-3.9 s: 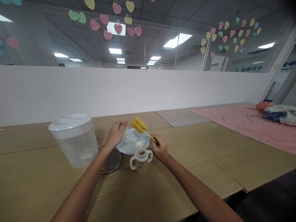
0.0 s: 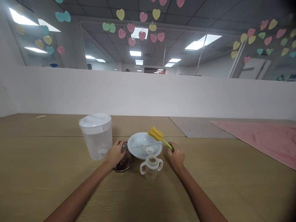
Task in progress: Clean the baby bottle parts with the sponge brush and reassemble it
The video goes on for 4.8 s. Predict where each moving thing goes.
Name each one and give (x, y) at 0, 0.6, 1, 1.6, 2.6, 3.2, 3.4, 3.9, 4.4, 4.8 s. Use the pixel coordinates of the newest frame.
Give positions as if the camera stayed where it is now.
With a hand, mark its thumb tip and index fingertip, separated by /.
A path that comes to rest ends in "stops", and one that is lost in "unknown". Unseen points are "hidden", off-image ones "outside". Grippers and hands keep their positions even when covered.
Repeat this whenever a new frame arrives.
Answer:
yellow sponge brush with green handle: (160, 138) (168, 139) (176, 141) (183, 132) (175, 131) (175, 131) (175, 131) (174, 132) stops
clear plastic bottle cap: (124, 148) (121, 151) (118, 155) stops
left hand: (126, 149)/(127, 142) (133, 150)/(133, 147) (137, 180)/(138, 175) (159, 140)/(162, 140) (144, 151)/(148, 152) (147, 140)/(147, 144) (140, 160)/(137, 172) (152, 184)/(150, 203) (151, 186)/(150, 203) (145, 199)/(144, 215)
right hand: (171, 148)/(168, 144) (176, 154)/(173, 150) (180, 156)/(175, 155) (179, 143)/(175, 142) (173, 143)/(171, 142) stops

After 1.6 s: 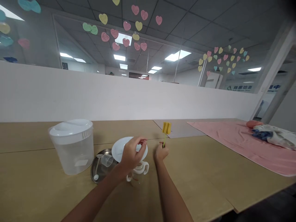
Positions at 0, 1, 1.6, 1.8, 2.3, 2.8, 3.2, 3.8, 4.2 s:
yellow sponge brush with green handle: (166, 133) (158, 133) (159, 132) (159, 133) (158, 133) (157, 133) (157, 133) stops
left hand: (144, 142)/(147, 141) (130, 156)/(134, 156) (133, 144)/(133, 147) (126, 165)/(122, 178) (139, 188)/(137, 209) (138, 191)/(136, 209) (131, 206)/outside (128, 164)/(133, 175) (132, 147)/(132, 150)
right hand: (163, 144)/(159, 142) (157, 144)/(155, 143) (157, 144)/(156, 143) (157, 144)/(156, 143) (157, 144)/(156, 144) stops

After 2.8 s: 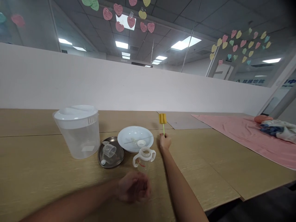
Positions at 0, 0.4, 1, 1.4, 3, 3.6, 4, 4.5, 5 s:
left hand: (147, 177)/(145, 193) (142, 191)/(141, 206) (138, 150)/(143, 161) (138, 136)/(139, 138) (139, 143)/(139, 144) stops

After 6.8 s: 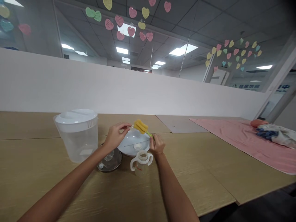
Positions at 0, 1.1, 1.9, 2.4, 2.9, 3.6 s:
clear silicone nipple: (132, 127) (139, 130) (134, 128) (134, 128) (135, 127) (133, 132)
right hand: (152, 137)/(151, 139) (152, 138)/(152, 142) (156, 136)/(155, 143) stops

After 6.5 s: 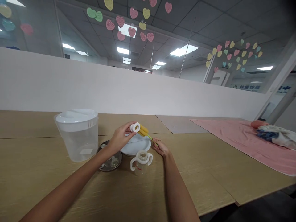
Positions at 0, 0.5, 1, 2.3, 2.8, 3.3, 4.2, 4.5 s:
yellow sponge brush with green handle: (147, 134) (148, 132) (148, 132) (144, 132) hidden hidden hidden (152, 141)
white bottle collar ring: (135, 128) (118, 146) (111, 156) (115, 161) stops
bottle straw with white weighted ball: (102, 157) (102, 157) (102, 157) (102, 157) (101, 160) (110, 148) (126, 127) (127, 128)
thin wire straw brush: (138, 141) (138, 141) (138, 141) (138, 141) (135, 142) (139, 139) (130, 139) (135, 136)
left hand: (136, 132)/(136, 123) (122, 146)/(125, 143) (109, 159)/(112, 156) unknown
right hand: (153, 139)/(155, 142) (154, 138)/(156, 142) (154, 137)/(156, 142) (152, 140)/(152, 141) (150, 137)/(152, 144) (153, 136)/(150, 137) (135, 133)/(132, 134) (138, 128)/(135, 126)

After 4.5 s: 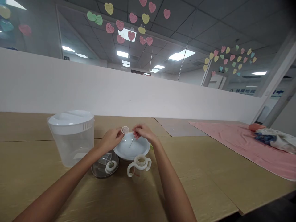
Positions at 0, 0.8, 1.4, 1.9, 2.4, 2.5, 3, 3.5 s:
bottle straw with white weighted ball: (124, 131) (129, 132) (130, 132) (133, 135) (133, 131) (133, 130) (130, 129) hidden
thin wire straw brush: (132, 141) (139, 125) (136, 124) (135, 126) hidden hidden hidden hidden
left hand: (124, 134)/(125, 136) (130, 135)/(131, 137) (133, 133)/(133, 137) (136, 138)/(137, 141) (135, 133)/(138, 137) (135, 131)/(137, 135) (133, 130)/(135, 134) (132, 129)/(135, 132)
right hand: (137, 131)/(134, 130) (143, 116)/(137, 127) (134, 119)/(130, 128) (134, 116)/(134, 129) (138, 120)/(129, 117) (138, 121)/(129, 117) (131, 124)/(125, 122) (132, 123)/(131, 127)

